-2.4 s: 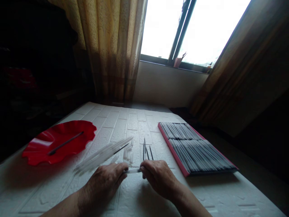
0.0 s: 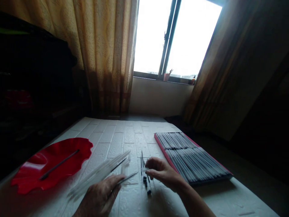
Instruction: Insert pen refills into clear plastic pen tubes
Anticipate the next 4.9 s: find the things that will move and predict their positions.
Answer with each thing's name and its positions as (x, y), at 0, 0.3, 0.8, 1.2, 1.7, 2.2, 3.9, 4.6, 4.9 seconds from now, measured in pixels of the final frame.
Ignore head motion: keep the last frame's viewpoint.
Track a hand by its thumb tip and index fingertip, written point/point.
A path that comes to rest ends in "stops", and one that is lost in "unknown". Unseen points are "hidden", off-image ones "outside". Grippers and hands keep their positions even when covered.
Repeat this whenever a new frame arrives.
clear plastic pen tube with refill: (125, 179) (127, 180) (128, 183) (129, 185) (128, 186) (130, 183) (173, 137) hidden hidden
clear pen cap: (145, 170) (143, 174) (141, 178) (140, 182) (137, 183) (138, 178) (170, 134) hidden hidden
left hand: (119, 187)/(126, 178) (120, 190)/(127, 180) (120, 192)/(128, 184) (121, 192)/(130, 185) (120, 192)/(131, 186) (124, 188)/(133, 184) unknown
right hand: (145, 173)/(147, 170) (142, 178)/(144, 174) (140, 183)/(138, 177) (139, 181)/(142, 190) (136, 182)/(141, 192) (137, 175)/(142, 185) (173, 140)/(174, 138) (171, 138)/(171, 136) (154, 145)/(152, 145)

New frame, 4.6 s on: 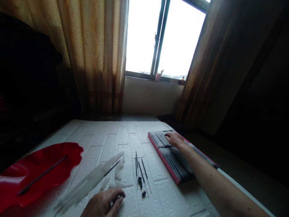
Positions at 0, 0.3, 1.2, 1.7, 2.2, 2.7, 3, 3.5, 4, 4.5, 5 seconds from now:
clear plastic pen tube: hidden hidden hidden (100, 171) (98, 171) (100, 164) (98, 164) (111, 180) (114, 181) (111, 176) (107, 173)
black pen refill: (112, 168) (112, 168) (112, 168) (112, 168) (112, 168) (112, 168) (108, 175) (136, 155) (133, 158) hidden hidden
clear pen cap: hidden hidden (128, 186) (128, 186) (128, 186) (128, 186) (128, 186) (128, 186) (126, 185) (125, 183) (124, 182)
left hand: (119, 198)/(126, 200) (121, 199)/(123, 206) (96, 183)/(100, 179) (96, 184)/(97, 186) (100, 171)/(103, 168) (98, 170)/(99, 164) (97, 170)/(100, 162) (108, 185)/(113, 177) (111, 187)/(115, 181) (108, 183)/(112, 176) (105, 178)/(109, 172)
right hand: (164, 137)/(164, 135) (148, 145)/(147, 145) (142, 161)/(139, 163) (142, 161)/(140, 164) (142, 161)/(140, 163) (118, 168)/(116, 169) (115, 171)/(114, 175) (135, 151)/(134, 149) (131, 158)/(132, 156) (124, 167)/(120, 162) (123, 188)/(119, 186)

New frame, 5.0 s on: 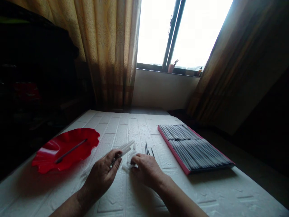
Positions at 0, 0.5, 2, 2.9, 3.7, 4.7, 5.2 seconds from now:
clear plastic pen tube: (121, 155) (124, 159) (126, 161) (122, 158) (125, 163) (128, 164) (127, 164)
small black pen end plug: hidden hidden hidden hidden (150, 160) (137, 161) (137, 161)
clear pen cap: (134, 165) (137, 154) (137, 154) (134, 169) stops
left hand: (119, 159)/(122, 154) (121, 163)/(125, 157) (122, 166)/(128, 161) (120, 161)/(125, 158) (122, 168)/(127, 164) stops
right hand: (134, 170)/(131, 168) (138, 157)/(133, 153) (136, 156)/(139, 154) (142, 154)/(139, 153) (150, 162)/(148, 163) (136, 161)/(137, 161) (136, 161)/(136, 160)

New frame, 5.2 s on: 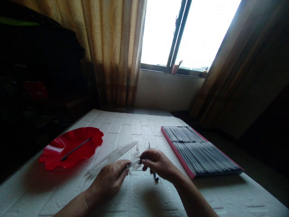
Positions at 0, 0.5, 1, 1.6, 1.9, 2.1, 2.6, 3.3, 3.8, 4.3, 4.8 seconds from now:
clear plastic pen tube: (131, 165) (131, 164) (132, 165) (131, 165) (132, 165) (132, 165) (131, 165) (131, 165) (132, 165) (132, 165) (131, 159)
left hand: (126, 169)/(132, 165) (126, 169)/(133, 166) (126, 170)/(133, 167) (126, 170)/(133, 166) (126, 171)/(133, 167) (127, 171)/(133, 167) (126, 170)/(133, 167) (126, 170)/(133, 167) (126, 171)/(133, 167) (127, 171)/(134, 168) (125, 166)/(131, 156)
right hand: (140, 162)/(140, 161) (140, 162)/(137, 163) (140, 161)/(141, 170) (143, 164)/(141, 165) (141, 161)/(143, 169) (142, 160)/(143, 169) (143, 163)/(142, 167) (145, 166)/(141, 165) (141, 160)/(144, 173) (141, 164)/(141, 170) (143, 156)/(144, 164)

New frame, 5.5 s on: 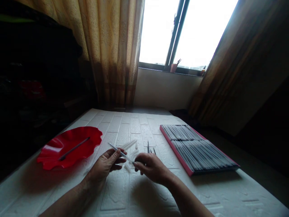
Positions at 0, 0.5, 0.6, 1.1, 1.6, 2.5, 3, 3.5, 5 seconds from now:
clear plastic pen tube: (123, 155) (115, 162) (116, 162) (123, 163) (126, 164) (128, 168) (128, 170) (131, 164) (183, 127)
small black pen end plug: (135, 164) (111, 180) (109, 181) hidden hidden hidden hidden hidden hidden
clear pen cap: hidden hidden hidden (140, 155) (141, 156) (134, 165) (134, 168) (138, 162) (179, 124)
left hand: (123, 149)/(123, 152) (122, 150)/(123, 152) (123, 151)/(124, 152) (131, 163)/(132, 163) (128, 166)/(132, 164) (127, 170)/(128, 177) (127, 172)/(125, 181) (129, 168)/(129, 173) unknown
right hand: (135, 163)/(135, 169) (141, 166)/(136, 164) (141, 165)/(137, 165) (143, 156)/(142, 159) (142, 158)/(140, 158) (137, 166)/(136, 171) (136, 167)/(138, 178) (139, 163)/(137, 168) (182, 129)/(183, 127)

